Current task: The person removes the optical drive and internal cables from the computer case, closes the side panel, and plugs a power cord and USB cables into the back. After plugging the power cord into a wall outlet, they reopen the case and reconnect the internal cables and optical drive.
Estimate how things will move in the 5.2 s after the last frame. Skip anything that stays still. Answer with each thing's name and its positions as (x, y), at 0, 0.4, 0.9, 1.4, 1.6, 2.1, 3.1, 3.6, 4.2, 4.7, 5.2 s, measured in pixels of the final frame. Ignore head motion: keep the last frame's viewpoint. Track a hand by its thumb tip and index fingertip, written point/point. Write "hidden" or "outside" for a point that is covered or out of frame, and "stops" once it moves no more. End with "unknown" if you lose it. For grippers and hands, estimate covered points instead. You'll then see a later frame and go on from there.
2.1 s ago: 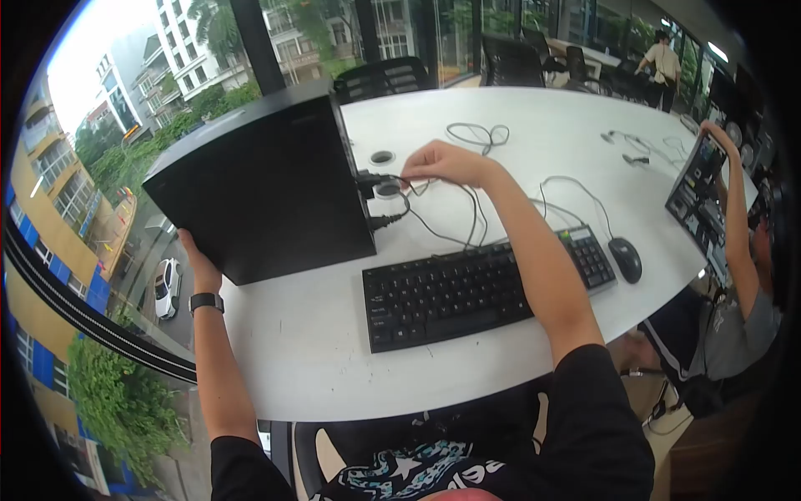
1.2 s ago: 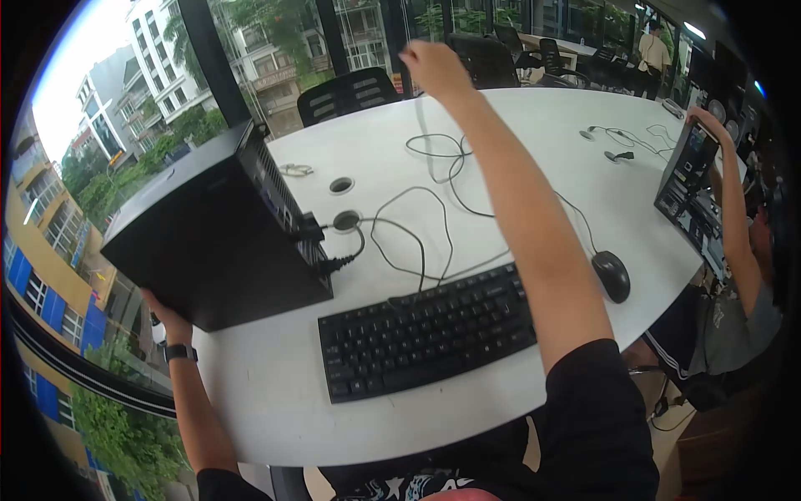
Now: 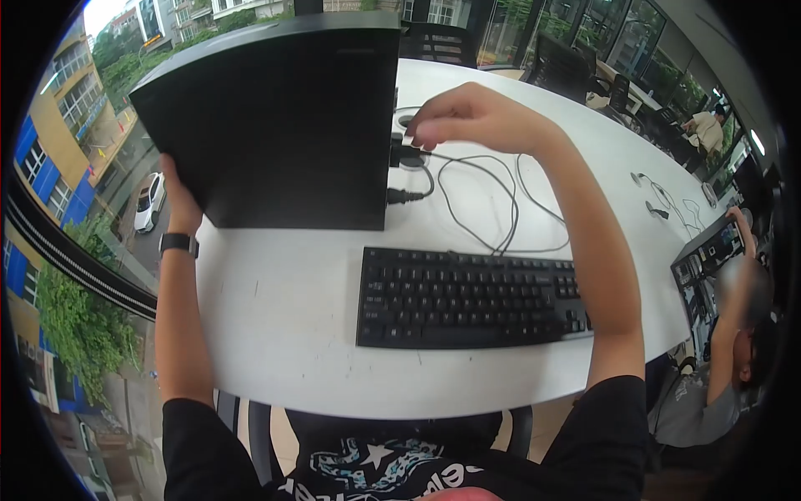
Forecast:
black mouse USB cable: (494, 238) (486, 236) (489, 224) (492, 224) (497, 224) (502, 210) stops
right hand: (418, 127)/(414, 130) (481, 140)/(486, 139) (612, 220)/(607, 219) (584, 249)/(583, 243) (590, 253)/(585, 246) (560, 186)/(549, 178) (395, 213)/(406, 203) (395, 210)/(409, 202) (395, 212)/(411, 205) stops

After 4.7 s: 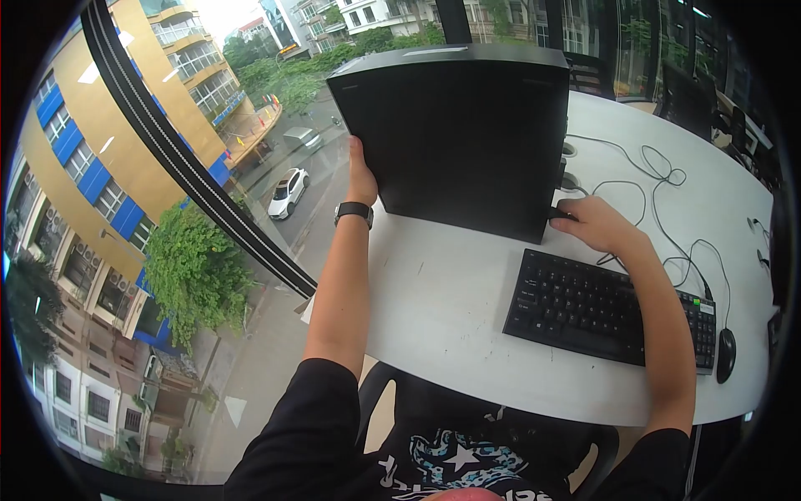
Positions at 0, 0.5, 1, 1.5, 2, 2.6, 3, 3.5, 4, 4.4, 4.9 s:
black power cord: (564, 214) (565, 216) (566, 217) (566, 217) (567, 216) (567, 217) (568, 216) (567, 217) (586, 226) (587, 228) (595, 222)
right hand: (555, 223)/(568, 222) (556, 226)/(564, 221) (556, 226)/(567, 225) (557, 225)/(566, 221) (557, 224)/(565, 220) (557, 226)/(567, 222) (560, 227)/(572, 222) (559, 228)/(572, 224) (577, 241)/(589, 229) (573, 234)/(592, 228) (593, 231)/(584, 216)

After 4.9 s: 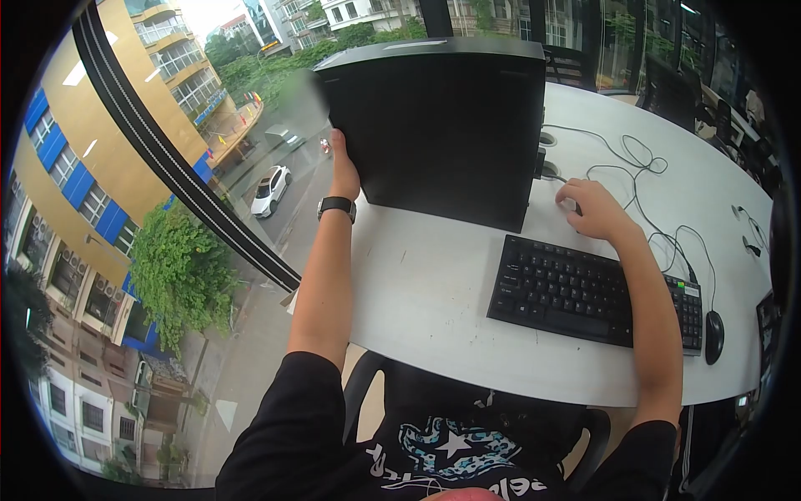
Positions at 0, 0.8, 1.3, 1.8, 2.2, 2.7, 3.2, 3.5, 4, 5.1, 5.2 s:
black desktop computer case: (438, 134) (438, 134) (444, 135) (445, 129) (441, 131) (435, 139) (427, 139) (407, 147) (406, 150) (385, 132) (374, 131)
left hand: (331, 126)/(359, 123) (330, 127)/(354, 124) (332, 127)/(358, 125) (333, 127)/(363, 124) (332, 149)/(354, 140) (306, 171)/(341, 159) (304, 167)/(346, 165) (300, 193)/(342, 196) (336, 173)/(370, 175) (348, 129)/(382, 129) (347, 127)/(381, 127)
right hand: (574, 217)/(564, 202) (565, 211)/(563, 198) (564, 136)/(565, 112) (517, 97)/(527, 83) (533, 92)/(522, 88) (532, 87)/(513, 108) (532, 99)/(521, 99) (493, 84)/(478, 94) (451, 130)/(470, 130) (293, 257)/(280, 233) (309, 254)/(314, 235)

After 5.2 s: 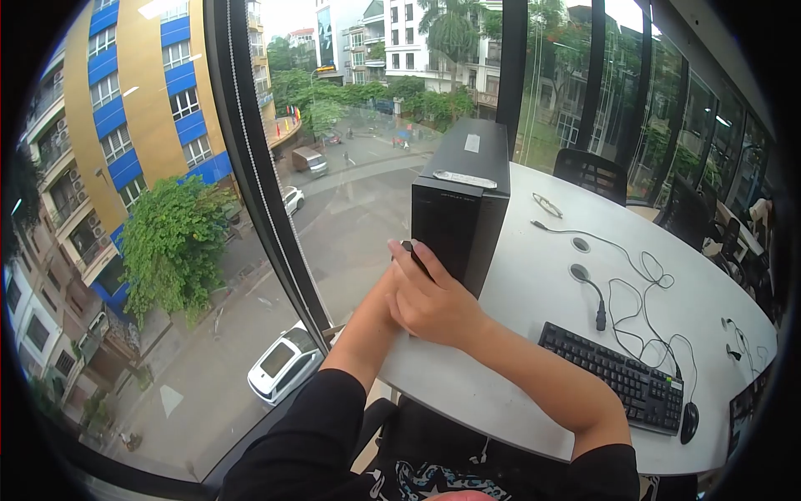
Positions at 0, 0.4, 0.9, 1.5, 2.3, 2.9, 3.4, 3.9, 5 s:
black desktop computer case: (466, 203) (471, 210) (495, 218) (501, 215) (501, 216) (501, 213) (499, 209) stops
computer side panel: hidden hidden (466, 216) (484, 215) (486, 218) (491, 216) stops
left hand: (439, 189)/(462, 200) (437, 185)/(457, 193) (426, 181)/(437, 187) (420, 183)/(431, 191) (435, 192)/(427, 192) (435, 195)/(427, 196) (433, 195)/(424, 198) (434, 198)/(423, 201) (434, 200)/(421, 207)
right hand: (397, 297)/(407, 281) (405, 303)/(426, 299) (469, 298)/(483, 300) (505, 285)/(516, 290) (508, 287)/(561, 236) (522, 283)/(559, 230) (532, 274)/(560, 219) (537, 268)/(562, 212) (539, 264)/(560, 221)

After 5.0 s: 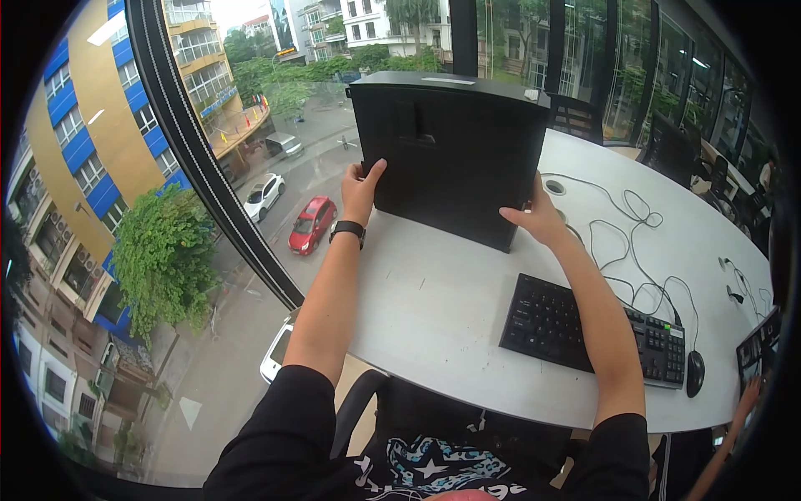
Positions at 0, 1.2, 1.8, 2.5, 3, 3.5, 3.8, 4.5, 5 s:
computer side panel: (447, 164) (449, 166) (448, 166) (448, 165) (447, 164) (448, 165) (438, 170) (400, 218) (410, 267)
left hand: (383, 162)/(373, 170) (420, 122)/(350, 99) (413, 126)/(347, 99) (411, 126)/(342, 97) (411, 127)/(344, 98) (413, 128)/(345, 102) (404, 137)/(335, 107) (373, 209)/(272, 184) (343, 259)/(356, 242)

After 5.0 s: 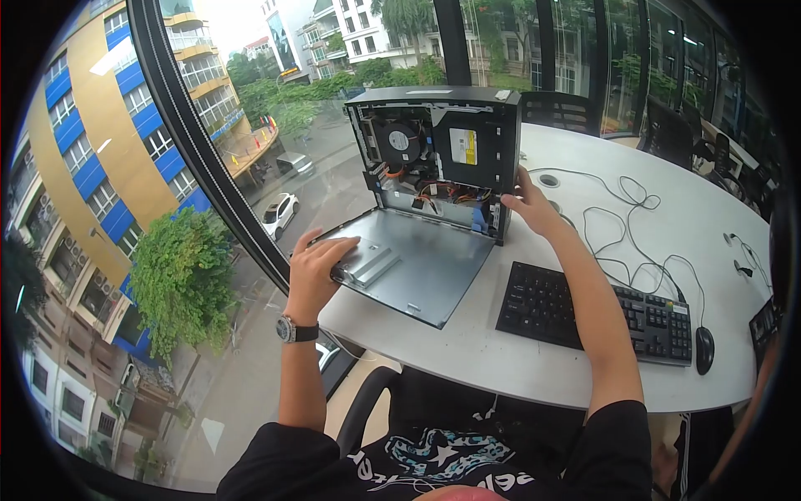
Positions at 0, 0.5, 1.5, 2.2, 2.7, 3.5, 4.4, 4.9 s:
computer side panel: (407, 261) (406, 266) (406, 280) stops
left hand: (346, 256)/(356, 240) (346, 267)/(355, 255) (366, 329)/(363, 278) (367, 332)/(363, 281) (366, 333)/(363, 281) (367, 333)/(364, 282) (365, 332)/(363, 282) (424, 189)/(404, 170)

